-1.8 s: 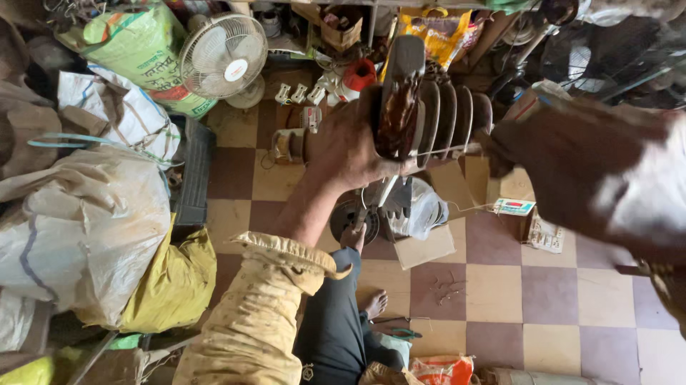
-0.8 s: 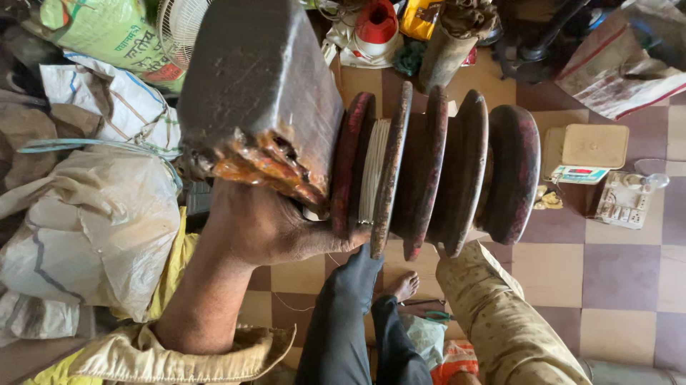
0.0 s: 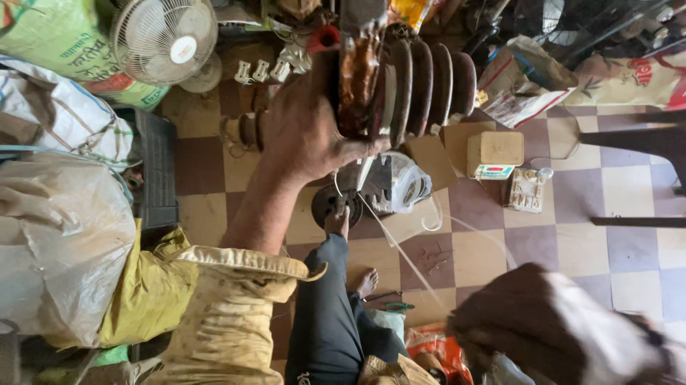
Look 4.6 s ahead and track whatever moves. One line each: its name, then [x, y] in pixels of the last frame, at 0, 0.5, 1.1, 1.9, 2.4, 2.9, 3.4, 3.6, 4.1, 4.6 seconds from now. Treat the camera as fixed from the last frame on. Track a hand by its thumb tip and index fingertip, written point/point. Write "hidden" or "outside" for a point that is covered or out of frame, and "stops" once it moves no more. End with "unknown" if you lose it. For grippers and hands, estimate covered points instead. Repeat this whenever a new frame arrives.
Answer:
white winding wire: [370, 163] [402, 150] [353, 141] [406, 124] [408, 125] [406, 138] [417, 105] [417, 125] [416, 117] [408, 135]
left hand: [396, 141]/[351, 59] [386, 160]/[363, 68] [360, 172]/[339, 104] [396, 138]/[363, 59] [401, 125]/[365, 52] [395, 114]/[369, 55] [404, 110]/[377, 49] [398, 119]/[371, 60] [392, 108]/[363, 47] [370, 105]/[349, 57]
right hand: [468, 315]/[456, 321] [478, 54]/[460, 49] [364, 160]/[360, 159] [417, 30]/[406, 49] [400, 233]/[399, 244] [382, 129]/[378, 136] [481, 86]/[456, 91] [403, 73]/[394, 78] [422, 224]/[419, 234] [369, 163]/[362, 172]

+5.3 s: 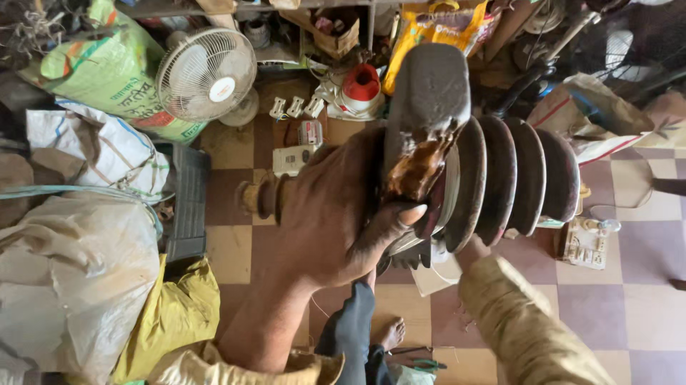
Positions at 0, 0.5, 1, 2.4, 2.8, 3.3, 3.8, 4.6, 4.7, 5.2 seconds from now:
white winding wire: [450, 190] [456, 190] [413, 198] [441, 167] [445, 168] [442, 190] [429, 177] [407, 175] [420, 171] [405, 180]
left hand: [424, 210]/[392, 132] [432, 206]/[397, 127] [374, 217]/[358, 154] [422, 175]/[394, 105] [416, 181]/[387, 113] [436, 193]/[412, 120] [414, 169]/[388, 109] [394, 159]/[375, 114] [405, 157]/[385, 115] [398, 175]/[377, 123]
right hand: [419, 177]/[411, 182] [552, 255]/[527, 251] [420, 207]/[413, 214] [553, 159]/[538, 181] [407, 229]/[399, 233] [491, 56]/[480, 75] [431, 312]/[425, 320] [425, 305]/[423, 317] [488, 334]/[489, 334] [406, 211]/[399, 220]

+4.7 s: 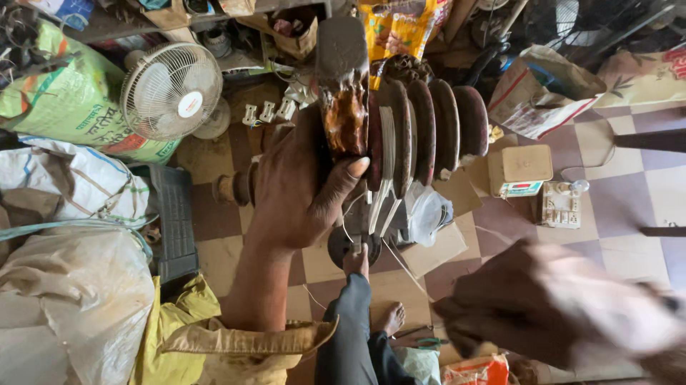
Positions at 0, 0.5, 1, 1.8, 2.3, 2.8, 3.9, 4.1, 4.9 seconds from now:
white winding wire: [387, 166] [382, 171] [396, 166] [411, 173] [399, 164] [406, 171] [398, 162] [392, 158] [384, 164]
left hand: [365, 161]/[344, 122] [359, 178]/[337, 131] [374, 166]/[354, 120] [388, 167]/[360, 107] [373, 175]/[345, 116] [388, 171]/[356, 108] [369, 173]/[343, 124] [362, 161]/[336, 114] [352, 172]/[328, 123]
right hand: [463, 305]/[466, 305] [387, 201]/[381, 211] [472, 97]/[452, 108] [509, 193]/[476, 202] [393, 207]/[381, 208] [451, 70]/[439, 75] [391, 179]/[385, 175] [382, 244]/[376, 245] [389, 203]/[377, 216]

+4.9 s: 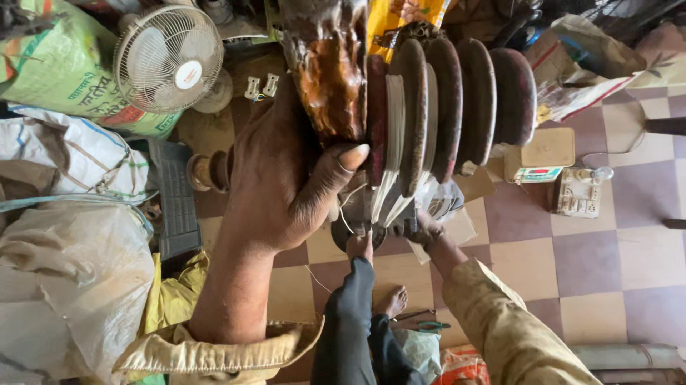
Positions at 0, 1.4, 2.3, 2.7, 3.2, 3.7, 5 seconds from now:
white winding wire: [393, 144] [404, 159] [417, 148] [411, 144] [401, 138] [405, 149] [406, 145]
left hand: [356, 155]/[328, 92] [374, 146]/[347, 73] [391, 120]/[371, 63] [391, 148]/[357, 65] [363, 123]/[345, 60] [370, 160]/[344, 90] [370, 141]/[329, 55]
right hand: [398, 187]/[384, 201] [495, 71]/[477, 78] [503, 349]/[526, 361] [409, 87]/[401, 83] [415, 291]/[408, 291] [403, 124]/[395, 125] [401, 284]/[406, 296]

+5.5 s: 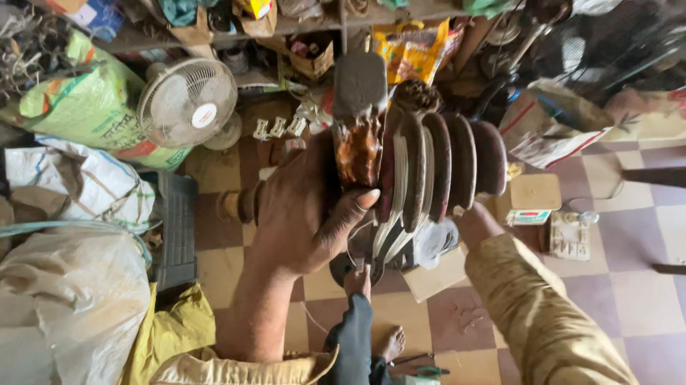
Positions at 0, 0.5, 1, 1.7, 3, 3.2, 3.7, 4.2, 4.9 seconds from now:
white winding wire: [400, 190] [396, 178] [401, 190] [405, 187] [412, 177] [417, 179] [406, 193] [430, 186] [415, 180]
left hand: [380, 192]/[359, 134] [368, 164]/[348, 117] [361, 195]/[351, 157] [391, 175]/[368, 124] [385, 171]/[360, 118] [400, 163]/[373, 111] [401, 181]/[371, 133] [411, 175]/[384, 123] [396, 167]/[372, 117]
right hand: [405, 159]/[398, 160] [447, 359]/[455, 358] [397, 187]/[387, 184] [435, 63]/[434, 73] [386, 274]/[380, 283] [503, 343]/[516, 355] [391, 218]/[388, 222] [494, 172]/[479, 162] [472, 334]/[475, 339]

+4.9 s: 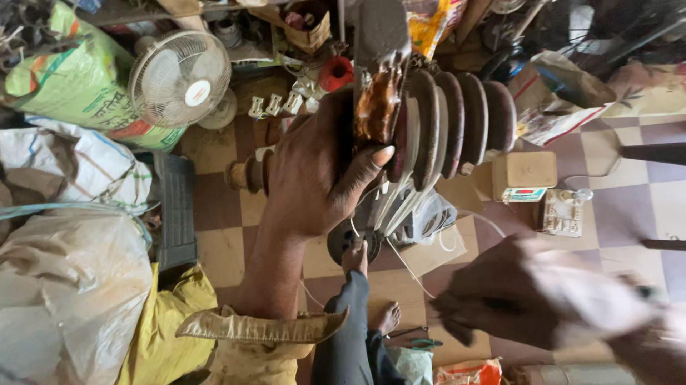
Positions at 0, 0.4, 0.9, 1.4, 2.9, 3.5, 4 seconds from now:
white winding wire: [411, 160] [410, 171] [407, 166] [388, 175] [394, 168] [396, 173] [397, 166]
left hand: [390, 149]/[366, 97] [398, 174]/[370, 117] [387, 151]/[364, 97] [361, 174]/[340, 120] [365, 167]/[347, 117] [374, 164]/[353, 112] [368, 156]/[349, 109]
right hand: [463, 308]/[465, 312] [396, 148]/[391, 149] [481, 257]/[474, 266] [407, 182]/[391, 184] [411, 131]/[403, 135] [498, 48]/[474, 33] [448, 297]/[452, 300]

